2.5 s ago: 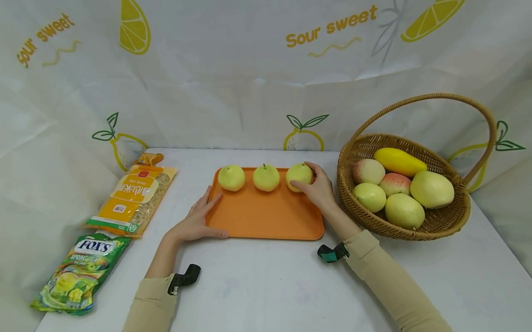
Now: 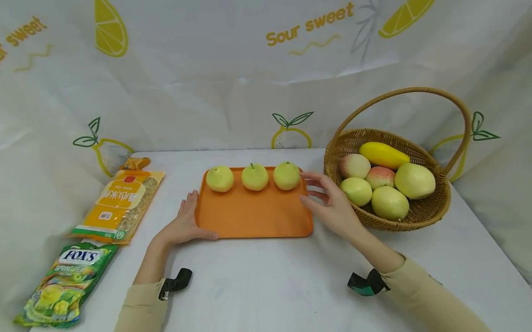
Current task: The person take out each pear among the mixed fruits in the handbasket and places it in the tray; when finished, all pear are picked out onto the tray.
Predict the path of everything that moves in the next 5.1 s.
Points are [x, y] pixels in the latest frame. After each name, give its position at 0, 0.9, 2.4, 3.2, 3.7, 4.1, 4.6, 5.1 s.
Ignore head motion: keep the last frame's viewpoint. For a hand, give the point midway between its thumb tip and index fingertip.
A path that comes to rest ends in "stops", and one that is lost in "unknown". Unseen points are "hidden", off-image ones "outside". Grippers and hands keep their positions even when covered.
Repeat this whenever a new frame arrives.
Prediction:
pale yellow-green pear: [356, 191] [356, 191] [356, 191] [351, 191] [349, 183] [352, 180] [355, 175] [344, 172]
right hand: [308, 187] [351, 180] [359, 187] [356, 195] [352, 187] [353, 179] [360, 170] [350, 169]

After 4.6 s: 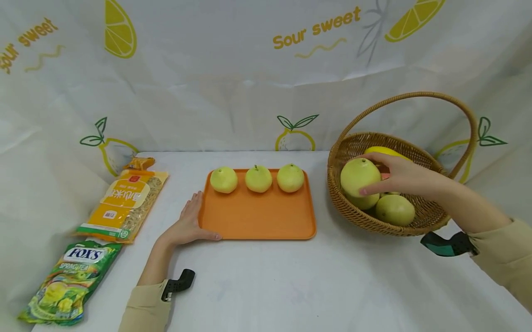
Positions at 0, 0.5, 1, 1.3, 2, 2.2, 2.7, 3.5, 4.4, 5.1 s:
pale yellow-green pear: [360, 178] [349, 175] [327, 179] [310, 189] [286, 204] [277, 205] [260, 212] [240, 215] [220, 213] [219, 212]
right hand: [365, 174] [355, 172] [335, 175] [319, 183] [291, 200] [284, 202] [265, 210] [245, 212] [224, 211] [224, 209]

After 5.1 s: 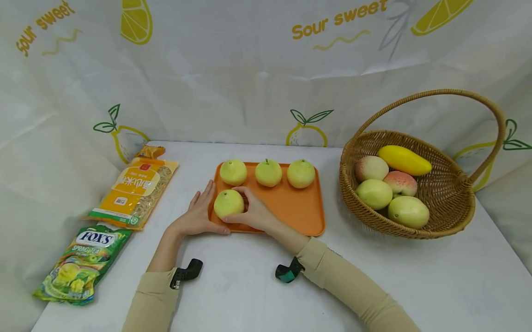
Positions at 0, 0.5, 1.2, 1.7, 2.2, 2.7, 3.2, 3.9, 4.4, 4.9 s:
right hand: [233, 203] [238, 204] [260, 211] [280, 217] [298, 223] [323, 219] [354, 195] [376, 191] [379, 191] [373, 197]

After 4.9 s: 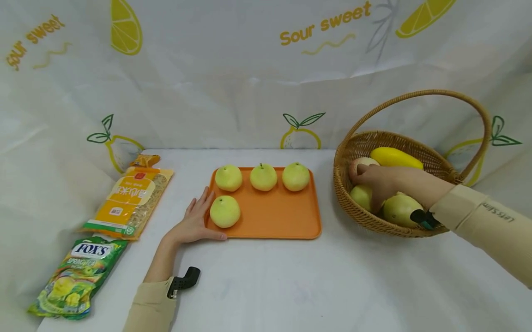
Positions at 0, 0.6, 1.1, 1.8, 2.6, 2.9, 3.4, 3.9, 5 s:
pale yellow-green pear: [364, 197] [363, 194] [371, 184] [369, 179] [346, 182] [332, 188] [309, 202] [297, 213] [270, 212]
right hand: [367, 197] [367, 199] [370, 185] [376, 174] [351, 179] [336, 185] [314, 200] [302, 209] [274, 210]

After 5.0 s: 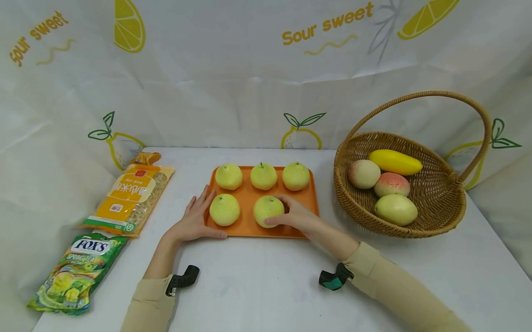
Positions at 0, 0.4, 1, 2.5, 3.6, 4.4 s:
right hand: [273, 209] [268, 208] [267, 208] [299, 211] [353, 186] [385, 192]

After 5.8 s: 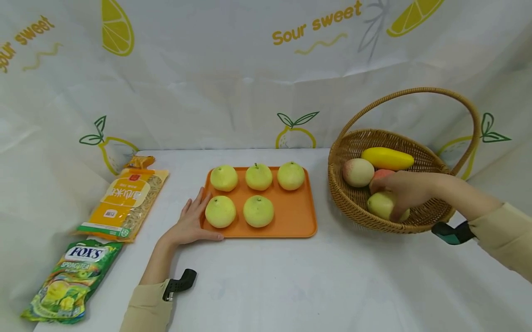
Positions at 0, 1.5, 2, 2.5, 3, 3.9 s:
pale yellow-green pear: [387, 206] [362, 188] [361, 180] [353, 179] [334, 188] [304, 210]
right hand: [388, 208] [372, 183] [373, 175] [365, 174] [341, 183] [311, 206]

